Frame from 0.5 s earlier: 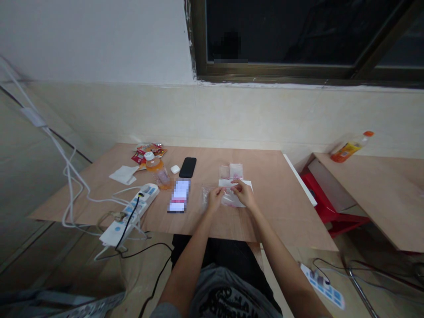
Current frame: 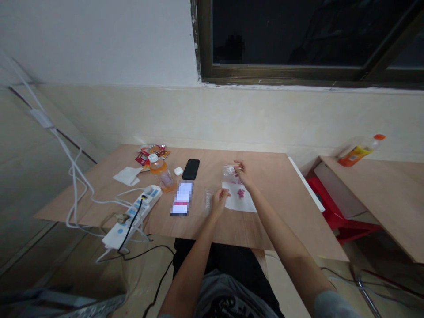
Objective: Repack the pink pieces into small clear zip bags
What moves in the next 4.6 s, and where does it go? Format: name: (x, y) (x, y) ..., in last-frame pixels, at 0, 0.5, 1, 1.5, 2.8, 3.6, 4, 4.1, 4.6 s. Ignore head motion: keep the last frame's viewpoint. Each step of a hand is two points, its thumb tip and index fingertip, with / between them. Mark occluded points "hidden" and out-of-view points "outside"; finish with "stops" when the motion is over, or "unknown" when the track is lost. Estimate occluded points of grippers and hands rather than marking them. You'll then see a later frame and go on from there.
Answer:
small clear zip bag: (209, 200) (209, 200) (209, 200) (209, 200) (214, 195) (216, 198) stops
left hand: (227, 190)/(229, 193) (228, 191)/(229, 194) (229, 192)/(230, 195) (228, 188)/(229, 190) (221, 197)/(212, 189) (223, 203)/(211, 195) (224, 202)/(214, 195) stops
right hand: (235, 166)/(234, 162) (232, 166)/(228, 162) (240, 177)/(239, 173) (250, 193)/(248, 192) (252, 194)/(250, 193) (253, 194)/(250, 193) (252, 194)/(250, 193) (252, 194)/(250, 193) (239, 195)/(237, 194)

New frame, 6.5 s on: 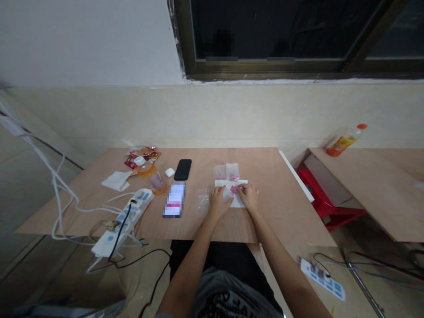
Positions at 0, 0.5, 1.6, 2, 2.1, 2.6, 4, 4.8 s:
right hand: (238, 188)/(238, 188) (231, 190)/(230, 193) (238, 188)/(235, 185) (238, 188)/(236, 186) (238, 188)/(236, 186) (234, 189)/(233, 190) (239, 190)/(238, 190) (234, 191)/(233, 191)

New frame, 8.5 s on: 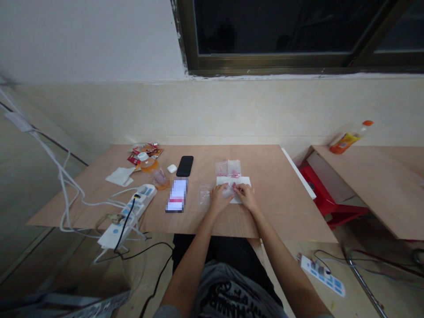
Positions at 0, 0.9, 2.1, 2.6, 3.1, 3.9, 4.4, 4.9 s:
left hand: (233, 195)/(228, 185) (233, 195)/(228, 185) (233, 195)/(229, 184) (231, 192)/(223, 179) (227, 186)/(224, 181) (228, 188)/(221, 181) (229, 187)/(223, 180) (226, 185)/(222, 177)
right hand: (234, 188)/(233, 190) (235, 191)/(236, 191) (234, 188)/(233, 191) (233, 189)/(232, 191) (234, 187)/(234, 185) (232, 186)/(233, 181) stops

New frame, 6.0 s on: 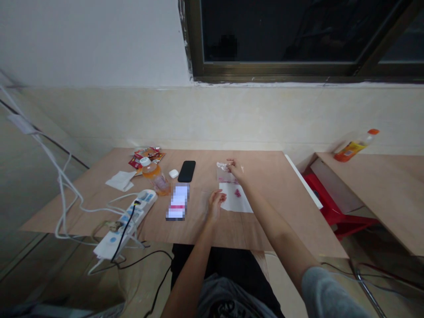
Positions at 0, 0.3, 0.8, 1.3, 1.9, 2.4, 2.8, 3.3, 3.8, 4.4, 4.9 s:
small clear zip bag: (205, 203) (205, 203) (205, 203) (205, 203) (214, 203) (219, 212) (224, 210) (229, 204) (228, 203) (228, 197) (231, 198)
left hand: (221, 193)/(221, 191) (222, 194)/(221, 191) (223, 194)/(223, 192) (221, 190)/(225, 189) (222, 207)/(209, 195) (219, 204)/(215, 193) (227, 200)/(223, 189) (237, 211)/(233, 192) (233, 205)/(233, 194) (231, 201)/(231, 189) (236, 201)/(232, 192)
right hand: (228, 166)/(227, 161) (227, 164)/(226, 160) (246, 183)/(245, 180) (251, 196)/(250, 194) (252, 197)/(250, 195) (246, 198)/(245, 196) (233, 205)/(233, 205) (234, 200)/(234, 205) (234, 201)/(232, 204) (241, 195)/(242, 194) (241, 196)/(241, 195)

